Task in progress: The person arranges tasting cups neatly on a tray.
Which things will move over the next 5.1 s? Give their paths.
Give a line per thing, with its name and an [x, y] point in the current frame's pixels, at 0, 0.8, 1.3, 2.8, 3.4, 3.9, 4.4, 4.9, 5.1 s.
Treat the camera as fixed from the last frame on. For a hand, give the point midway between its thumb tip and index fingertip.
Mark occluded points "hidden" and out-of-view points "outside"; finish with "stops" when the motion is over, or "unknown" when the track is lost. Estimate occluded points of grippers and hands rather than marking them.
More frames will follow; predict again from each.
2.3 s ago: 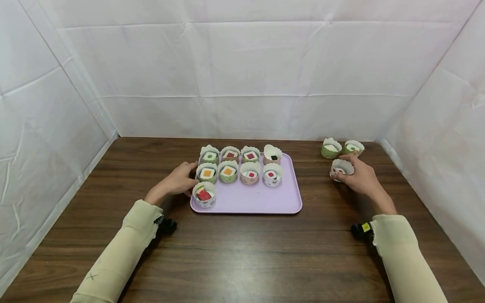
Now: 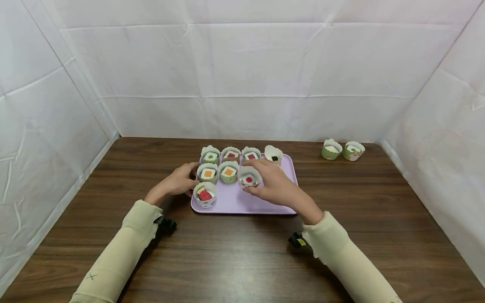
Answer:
white floral paper cup with red-centered sushi: [249, 179] [231, 194] stops
right hand: [245, 176] [228, 190] [227, 189] [263, 163] [317, 141] [324, 143] stops

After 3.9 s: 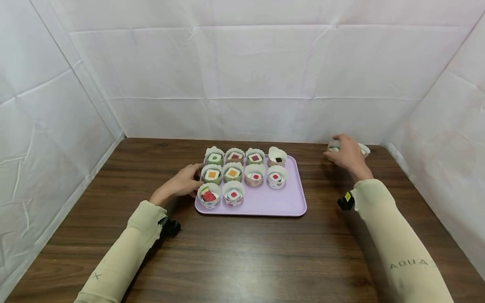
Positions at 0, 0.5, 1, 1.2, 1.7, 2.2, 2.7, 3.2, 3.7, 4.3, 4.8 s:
green paper cup with plain white sushi: [335, 151] [334, 151] [334, 151] [334, 151] [334, 151] [329, 149] [313, 159] [287, 177] [266, 189] [256, 196] [257, 195]
right hand: [328, 145] [329, 144] [329, 145] [330, 146] [330, 146] [327, 145] [310, 156] [283, 175] [263, 186] [254, 192] [255, 192]

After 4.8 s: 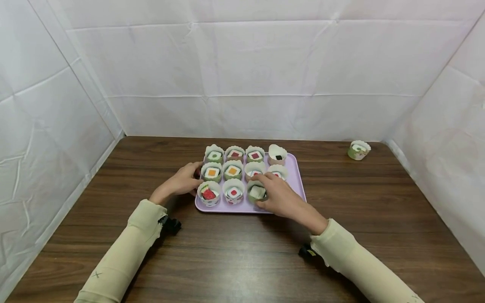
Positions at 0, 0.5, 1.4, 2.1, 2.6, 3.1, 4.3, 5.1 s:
green paper cup with green-centered sushi: [358, 151] [358, 151] [358, 151] [358, 151] [358, 151] [355, 150] [349, 151] [323, 157]
right hand: [255, 190] [257, 191] [267, 181] [336, 140] [349, 140] [352, 143] [345, 145] [318, 154]

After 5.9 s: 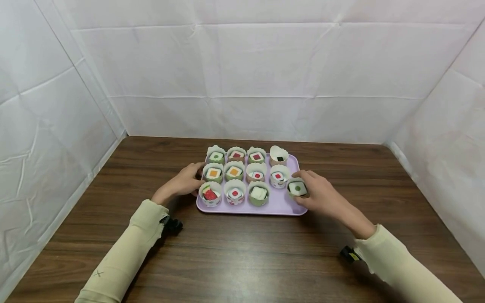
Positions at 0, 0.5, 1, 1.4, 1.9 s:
green paper cup with green-centered sushi: [297, 189] [285, 195] stops
right hand: [294, 186] [282, 192] stops

